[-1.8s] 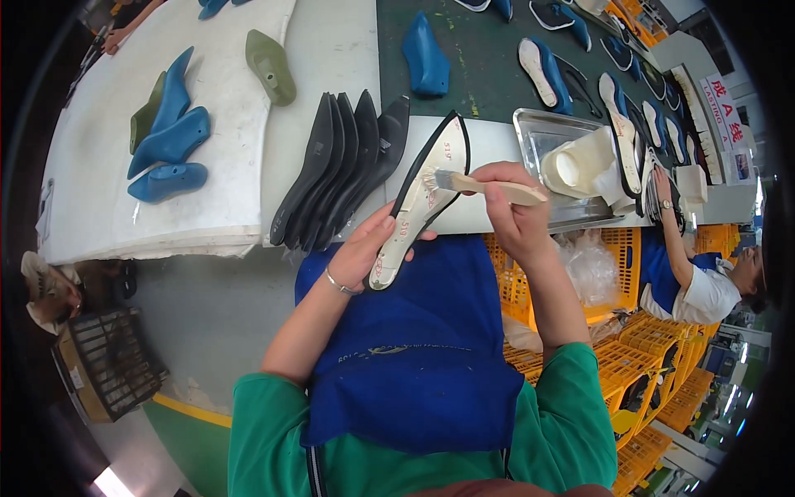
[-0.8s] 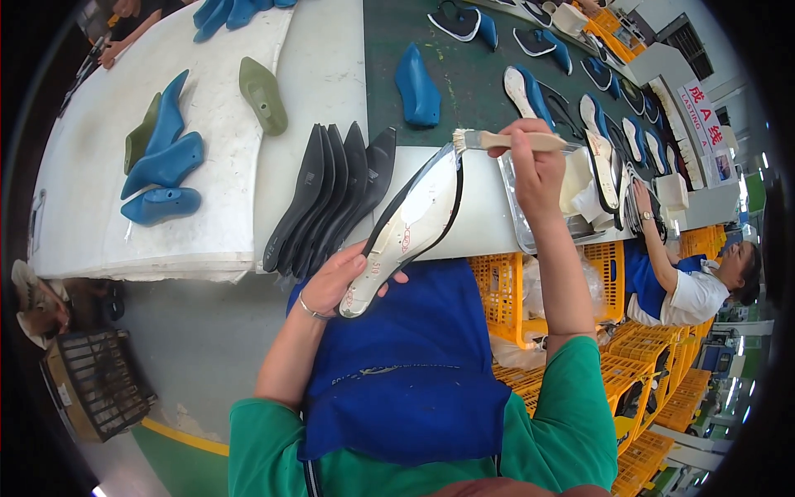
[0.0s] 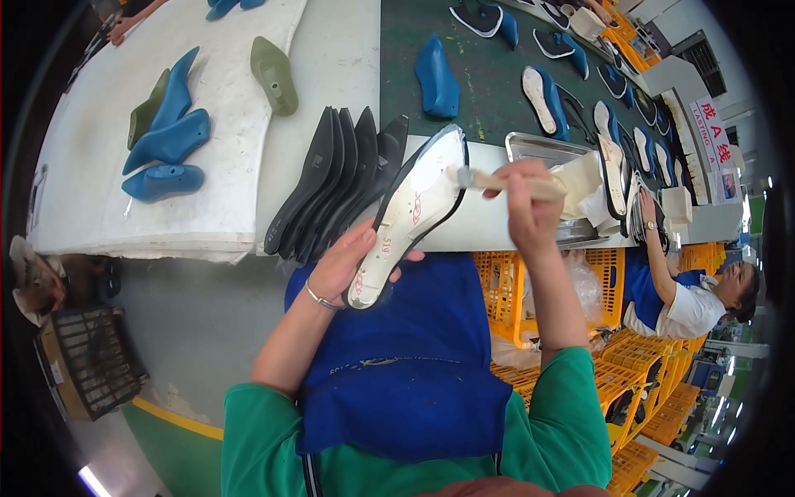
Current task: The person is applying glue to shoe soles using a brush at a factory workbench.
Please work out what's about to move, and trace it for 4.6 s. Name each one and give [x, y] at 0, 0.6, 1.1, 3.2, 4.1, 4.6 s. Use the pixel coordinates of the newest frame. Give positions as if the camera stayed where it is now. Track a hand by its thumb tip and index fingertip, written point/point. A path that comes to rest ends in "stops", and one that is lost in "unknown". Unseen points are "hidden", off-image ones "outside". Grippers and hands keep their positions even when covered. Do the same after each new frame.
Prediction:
wooden glue brush: [504, 183] [482, 182] [481, 160] [506, 171] [520, 135] [509, 124]
white and black insole: [410, 214] [403, 216] [409, 214] [409, 209] [401, 196] [394, 190]
left hand: [372, 228]/[404, 214] [377, 213]/[403, 196] [383, 216]/[409, 200] [368, 217]/[398, 206] [359, 214]/[389, 201] [354, 205]/[385, 194]
right hand: [511, 176]/[501, 177] [488, 173]/[478, 179] [485, 152]/[478, 154] [501, 164]/[498, 167] [532, 121]/[522, 131] [515, 112]/[509, 121]

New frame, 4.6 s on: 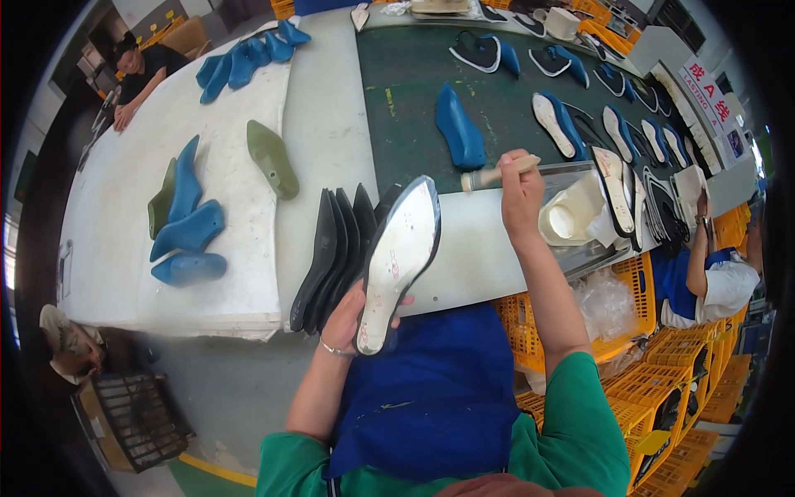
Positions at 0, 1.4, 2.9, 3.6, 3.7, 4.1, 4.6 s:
wooden glue brush: [499, 173] [410, 230] [432, 246] [441, 253] [437, 255] [437, 246] [427, 286]
white and black insole: [397, 261] [358, 221] [362, 237] [338, 248] [338, 252] [341, 256] [344, 259]
left hand: [360, 283]/[391, 265] [371, 243]/[386, 228] [370, 247]/[389, 227] [367, 248]/[385, 225] [368, 249]/[386, 226] stops
right hand: [502, 159]/[499, 168] [408, 218]/[405, 226] [438, 232]/[432, 237] [447, 243]/[440, 245] [441, 247]/[436, 251] [435, 234]/[433, 243] [417, 279]/[421, 281]

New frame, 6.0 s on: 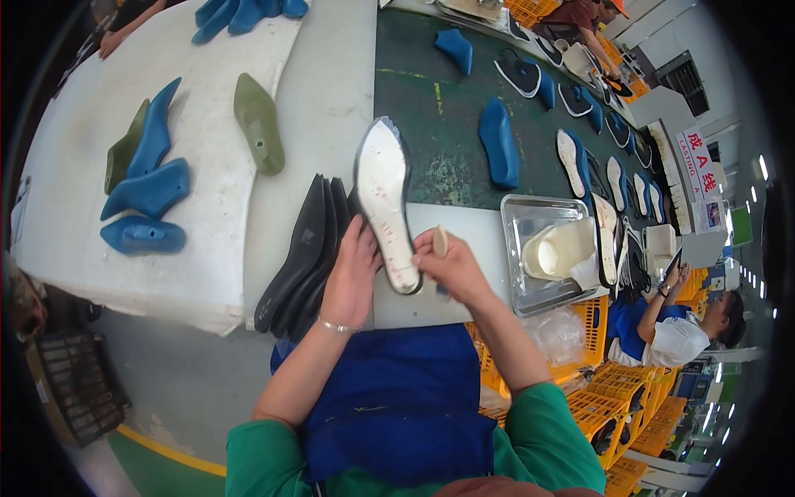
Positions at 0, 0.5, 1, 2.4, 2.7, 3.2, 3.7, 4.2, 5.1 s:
wooden glue brush: [441, 248] [511, 159] [482, 152] [301, 119] [318, 113] [316, 112] [318, 111] [315, 111] [475, 306]
white and black insole: [386, 205] [498, 146] [518, 146] stops
olive green shoe last: [258, 123] [258, 123] [258, 123] [294, 109] [315, 106] [311, 104] [311, 105] [318, 105] [331, 110]
blue shoe last: [148, 191] [148, 191] [148, 191] [252, 141] [280, 140] [285, 134] stops
blue shoe last: [153, 129] [153, 129] [153, 129] [153, 129] [153, 129] [162, 111] [245, 131] stops
olive green shoe last: [125, 149] [125, 149] [125, 149] [125, 149] [125, 149] [125, 149] [129, 145] [195, 129] [212, 134]
blue shoe last: [143, 236] [143, 236] [143, 236] [143, 236] [143, 236] [143, 236] [143, 236] [143, 236] [200, 151]
left hand: [349, 236]/[366, 213] [379, 294]/[396, 269] [264, 178]/[240, 158] [278, 113]/[254, 93] [277, 95]/[271, 84] [184, 138]/[156, 118] [124, 153]/[105, 162] [211, 156]/[196, 153] [182, 170]/[191, 162]
right hand: [414, 256]/[416, 244] [512, 164]/[512, 160] [477, 155]/[479, 147] [302, 126]/[301, 96] [314, 122]/[319, 92] [310, 121]/[315, 90] [311, 120]/[315, 90] [314, 120]/[323, 88] [459, 297]/[467, 278]

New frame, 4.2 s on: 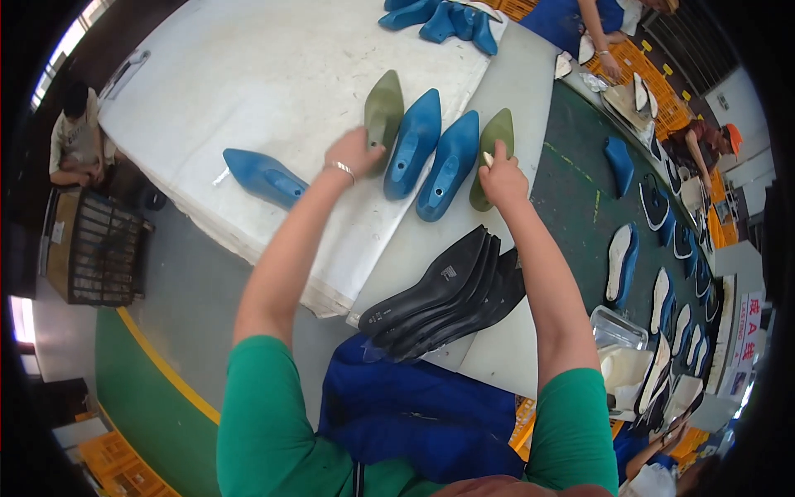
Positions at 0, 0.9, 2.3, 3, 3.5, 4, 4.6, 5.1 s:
wooden glue brush: [488, 160] [544, 389] [482, 357] [482, 359] [482, 357] [486, 357] [488, 357] [477, 350]
olive green shoe last: [493, 157] [512, 176] stops
olive green shoe last: [381, 118] [406, 132] stops
blue shoe last: [267, 178] [360, 134] [362, 152] stops
stacked pair of white and black insoles: [437, 281] [437, 281] [441, 279] [443, 278] [436, 264] [414, 261] [276, 178] [301, 205]
left hand: [379, 149]/[362, 136] [336, 142]/[345, 139] [431, 313]/[426, 281] [427, 310]/[425, 281] [414, 286]/[410, 262] [399, 267]/[385, 246] [272, 192]/[244, 173] [265, 192]/[259, 178]
right hand: [485, 168]/[503, 142] [537, 377]/[550, 365] [477, 359]/[491, 337] stops

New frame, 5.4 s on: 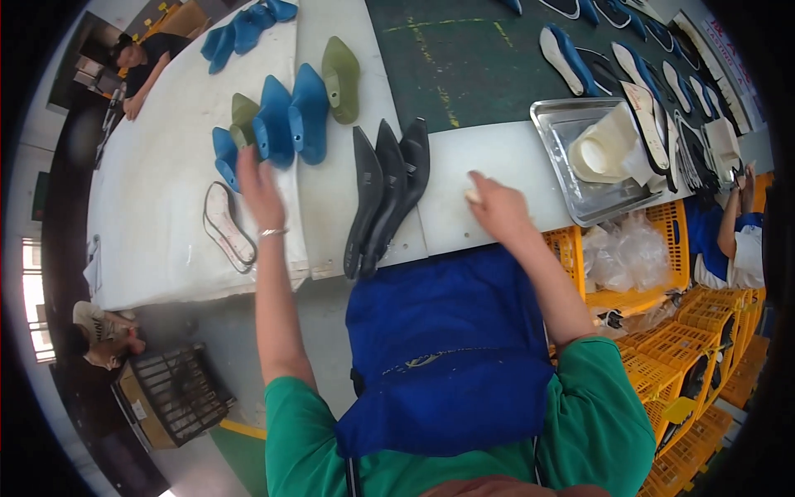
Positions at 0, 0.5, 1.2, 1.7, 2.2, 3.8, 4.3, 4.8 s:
wooden glue brush: [475, 198] [492, 200] [496, 203] [512, 181] [612, 158] [535, 157] [545, 116] [552, 117]
olive green shoe last: [340, 80] [343, 62] [470, 71] stops
white and black insole: [365, 199] [365, 199] [365, 199] [368, 196] [308, 186] [462, 215] stops
left hand: [267, 163]/[253, 148] [352, 94]/[332, 67] [437, 83]/[433, 72] [368, 226]/[350, 209] [307, 205]/[312, 187] [441, 235]/[465, 226] [436, 246]/[460, 237] [430, 242]/[457, 235]
right hand: [473, 201]/[473, 178] [479, 195]/[481, 191] [475, 195]/[478, 191] [513, 181]/[517, 174] [606, 152]/[608, 154] [531, 146]/[528, 150] [540, 108]/[538, 121] [547, 108]/[543, 115]

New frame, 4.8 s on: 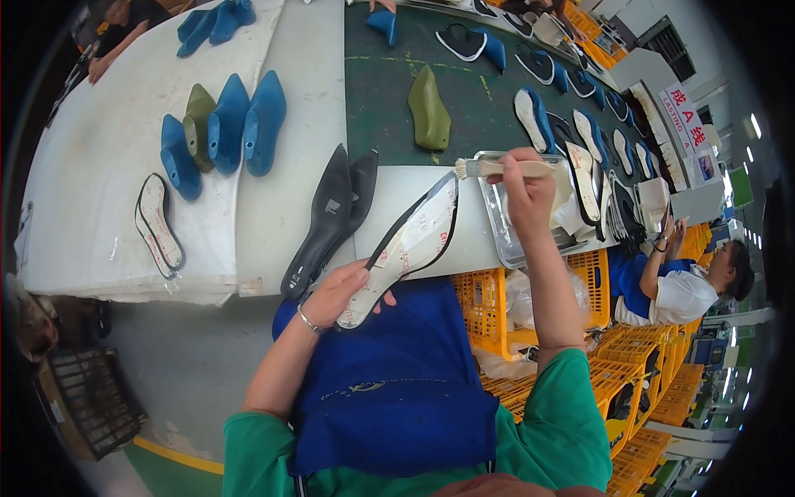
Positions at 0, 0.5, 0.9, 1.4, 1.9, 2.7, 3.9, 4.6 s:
wooden glue brush: [504, 168] [458, 236] [440, 242] [440, 223] [420, 240] [447, 181] [483, 168] [495, 163]
white and black insole: [405, 247] [396, 239] [396, 240] [391, 239] [392, 236] [399, 241] [395, 247] [381, 231]
left hand: [370, 270]/[394, 267] [371, 253]/[396, 251] [371, 243]/[397, 238] [368, 244]/[393, 236] [367, 246]/[388, 232] [377, 251]/[400, 239] [361, 262]/[392, 263] [345, 251]/[377, 242]
right hand: [502, 159]/[496, 164] [462, 222]/[458, 228] [438, 231]/[437, 234] [437, 215]/[435, 221] [413, 228]/[417, 232] [439, 167]/[439, 178] [485, 151]/[477, 157] [489, 154]/[487, 161]

